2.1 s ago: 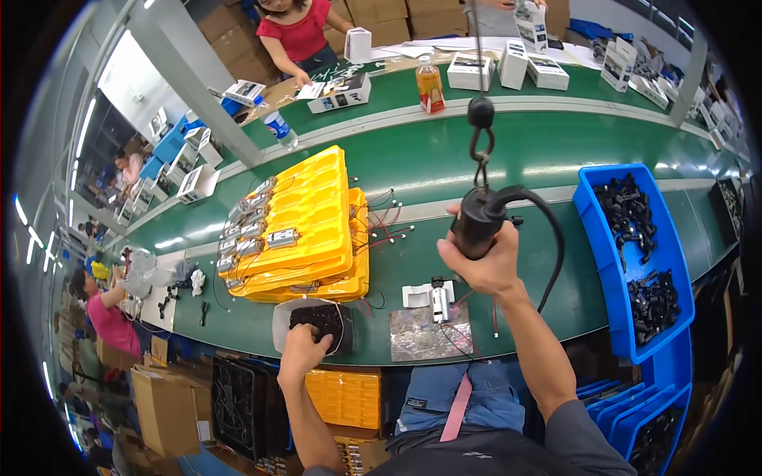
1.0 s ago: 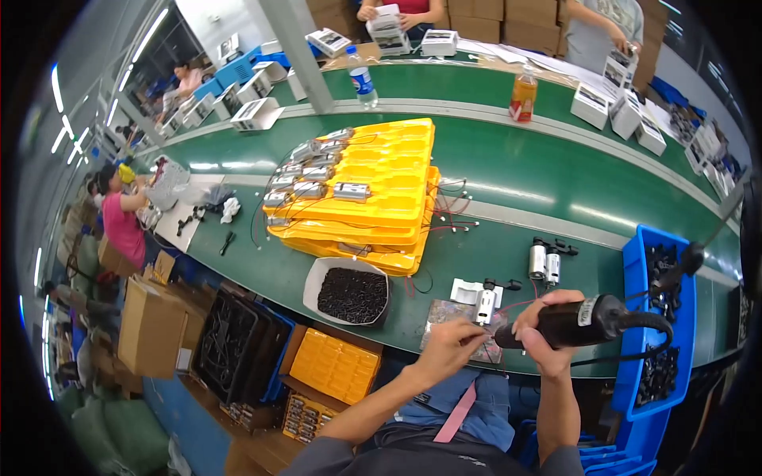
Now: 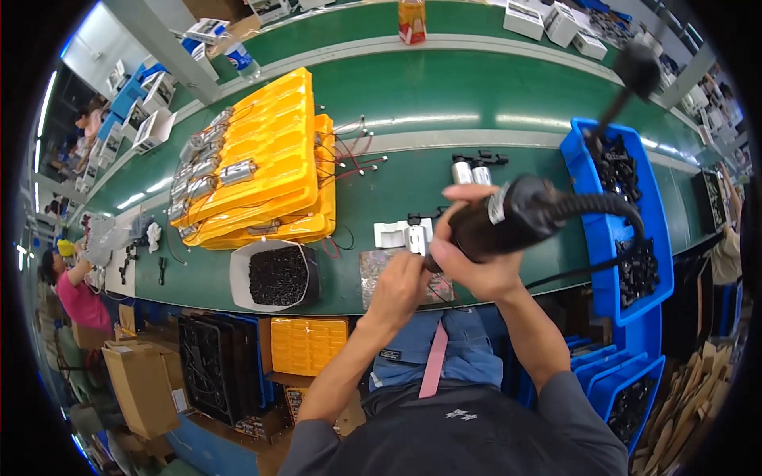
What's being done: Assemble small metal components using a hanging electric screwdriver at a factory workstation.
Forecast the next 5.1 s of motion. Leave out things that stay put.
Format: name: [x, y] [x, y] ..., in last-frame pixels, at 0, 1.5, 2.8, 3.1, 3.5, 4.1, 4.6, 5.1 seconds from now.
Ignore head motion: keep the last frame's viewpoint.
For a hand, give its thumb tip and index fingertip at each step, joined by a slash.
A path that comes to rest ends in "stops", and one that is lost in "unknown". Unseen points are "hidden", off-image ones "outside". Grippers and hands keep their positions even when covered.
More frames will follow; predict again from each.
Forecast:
black hanging electric screwdriver: [494, 224] [412, 150] [620, 231] [577, 214] [549, 208] [561, 195] [545, 185] [596, 169]
silver motor with wires: [417, 239] [420, 241] [494, 166] hidden hidden hidden [462, 98] [569, 98]
pair of silver motors with black arms: [472, 175] [472, 175] [472, 175] hidden hidden hidden [463, 97] [578, 98]
left hand: [427, 272]/[422, 266] [423, 263]/[403, 215] [476, 174]/[461, 141] [475, 190]/[457, 163] [463, 188]/[440, 159] [449, 153]/[433, 123] [440, 90]/[418, 70] [444, 117]/[427, 97]
right hand: [435, 246]/[451, 197] [388, 177]/[393, 158] [562, 239]/[579, 202] [574, 239]/[588, 209] [554, 229]/[571, 198] [552, 212]/[574, 173] [532, 212]/[545, 168] [540, 188]/[552, 157]

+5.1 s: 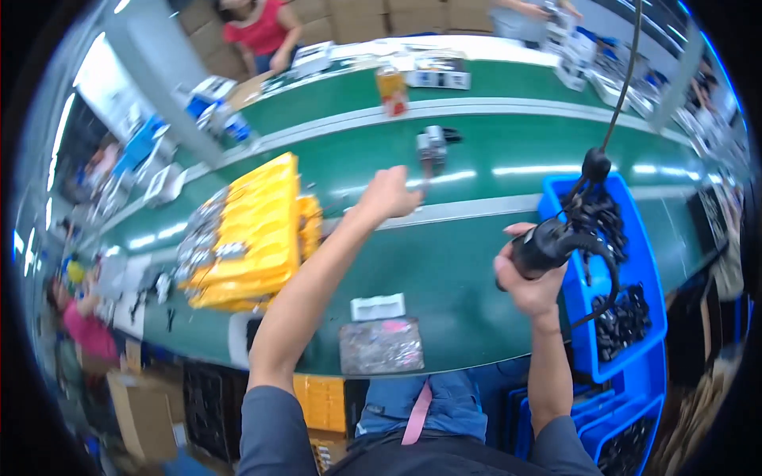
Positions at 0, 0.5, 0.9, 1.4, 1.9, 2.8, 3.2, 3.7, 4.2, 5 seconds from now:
black hanging electric screwdriver: [538, 250] [452, 259] [345, 281] stops
silver motor with wires: [231, 250] [226, 255] [227, 253] [170, 280] [410, 397] [401, 387] [391, 384] [382, 377] [391, 336] [394, 306]
black plastic connecting arm: hidden hidden hidden hidden [629, 291] [435, 373] [416, 366] [418, 358] hidden hidden
left hand: [415, 195]/[400, 175] [233, 257]/[225, 238] [230, 264]/[225, 249] [161, 272]/[176, 267] [419, 413]/[417, 382] [422, 389]/[396, 366] [407, 393]/[388, 363] [395, 382]/[395, 365] [396, 346]/[390, 324] [410, 322]/[386, 301]
right hand: [491, 268]/[503, 236] [431, 267]/[445, 220] [504, 375]/[499, 352] [590, 251]/[596, 231] [625, 284]/[634, 272] [437, 373]/[432, 360] [412, 366]/[414, 352] [410, 356]/[413, 346] [401, 317]/[399, 308] [393, 288]/[390, 280]

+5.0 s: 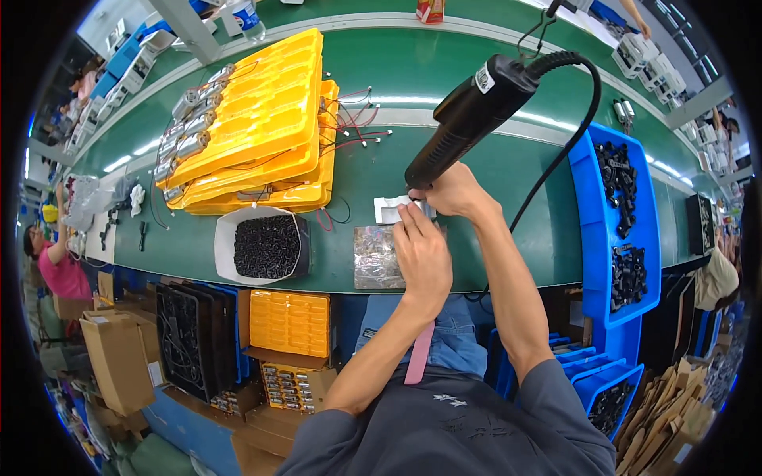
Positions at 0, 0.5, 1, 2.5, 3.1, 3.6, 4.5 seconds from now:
black hanging electric screwdriver: [470, 117] [470, 117] [511, 161] [554, 222] [502, 290] [603, 233] [476, 124]
left hand: [434, 232]/[411, 205] [432, 228]/[406, 206] [193, 78]/[172, 97] [278, 236]/[271, 241] [439, 268]/[437, 254] [430, 265]/[428, 257] [411, 214]/[407, 203]
right hand: [418, 191]/[414, 183] [417, 198]/[416, 182] [424, 204]/[444, 143] [502, 224]/[508, 172] [492, 253]/[510, 202] [472, 259]/[491, 212] [408, 145]/[414, 124]

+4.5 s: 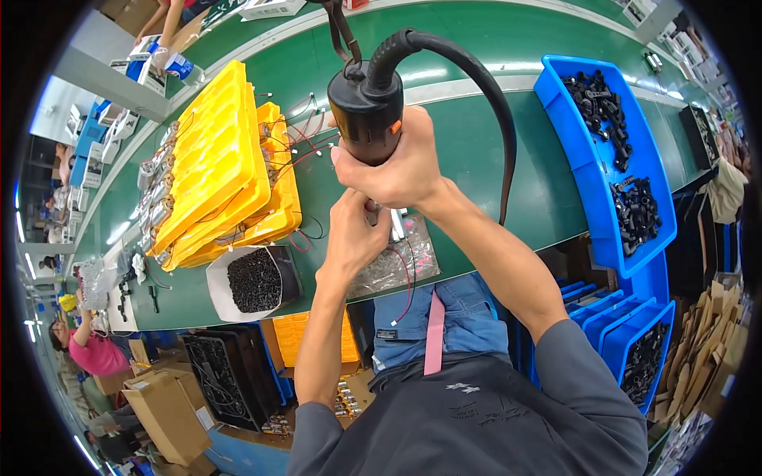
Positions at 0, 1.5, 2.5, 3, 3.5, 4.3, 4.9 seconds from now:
black hanging electric screwdriver: [367, 119] [462, 172] [382, 147] [366, 126] stops
silver motor with wires: hidden hidden hidden hidden hidden [439, 315] [459, 304]
black plastic connecting arm: hidden hidden hidden hidden hidden [604, 186] [556, 294]
left hand: [384, 211]/[377, 201] [378, 154]/[368, 137] [144, 178]/[138, 172] [132, 158]/[139, 155] unknown
right hand: [339, 152]/[338, 129] [485, 222]/[487, 185] [371, 252]/[364, 171] [628, 166]/[633, 157] [595, 194]/[598, 182] [599, 199]/[601, 182] [558, 300]/[565, 294]

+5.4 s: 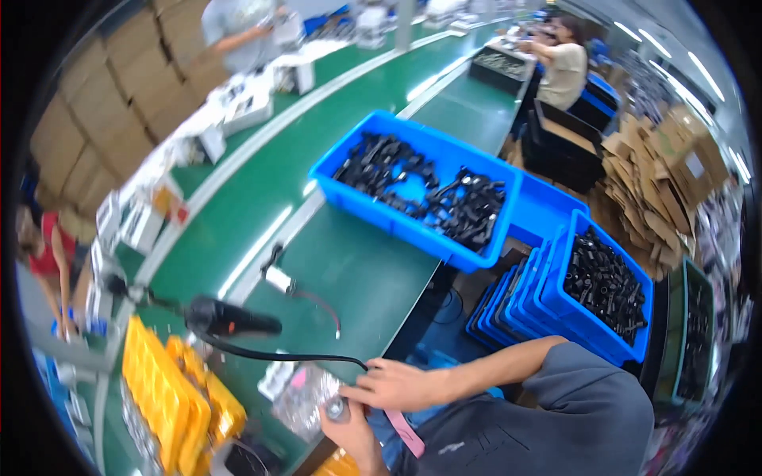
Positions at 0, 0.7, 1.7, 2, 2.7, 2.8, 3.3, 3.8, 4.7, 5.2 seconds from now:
black hanging electric screwdriver: [230, 319] [230, 319] [230, 319] [230, 319] [230, 319] [230, 319] [269, 286] [300, 298] [297, 341] [252, 317]
silver motor with wires: [338, 411] [320, 426] [342, 394] [304, 394] [290, 361] [290, 357] [291, 368] [291, 368] [291, 368] hidden
black plastic connecting arm: [372, 365] [324, 385] [330, 361] [315, 351] [287, 331] [284, 329] [276, 352] stops
left hand: [349, 392]/[340, 390] [337, 418]/[302, 414] [353, 391]/[317, 387] [332, 397]/[296, 396] [309, 360]/[281, 372] [309, 365]/[281, 373] [260, 447]/[255, 449] [233, 439]/[228, 437] [336, 373]/[326, 372] [306, 365]/[297, 366]
right hand: [373, 395]/[350, 385] [313, 392]/[300, 381] [321, 371]/[319, 368] [289, 376]/[291, 370] [291, 334]/[288, 333] [289, 334]/[279, 328] [259, 291]/[236, 261] [294, 300]/[266, 272] [299, 377]/[274, 334] [243, 362]/[226, 330]

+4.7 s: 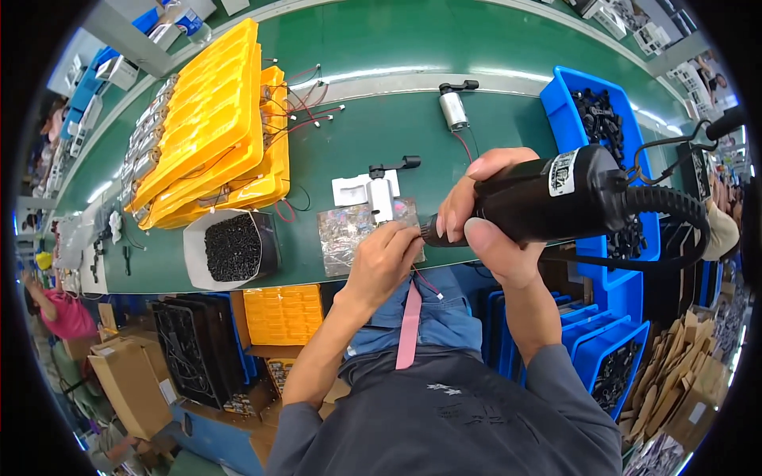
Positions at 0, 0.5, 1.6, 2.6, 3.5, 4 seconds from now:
black hanging electric screwdriver: [536, 200] [482, 117] [348, 83] [615, 172] [568, 143] [445, 101]
silver motor with wires: [381, 200] hidden [381, 188] [360, 124] [431, 112] [431, 112]
black plastic connecting arm: [395, 165] [395, 165] hidden [399, 96] [443, 82] hidden
left hand: [418, 241]/[413, 233] [392, 209]/[385, 202] [392, 199]/[375, 153] [379, 140]/[367, 108] [157, 107]/[134, 105] [156, 159]/[140, 145]
right hand: [459, 230]/[477, 160] [396, 153]/[410, 101] [327, 128]/[335, 99] [552, 181]/[569, 148] [505, 157]/[516, 109] [411, 182]/[428, 112]

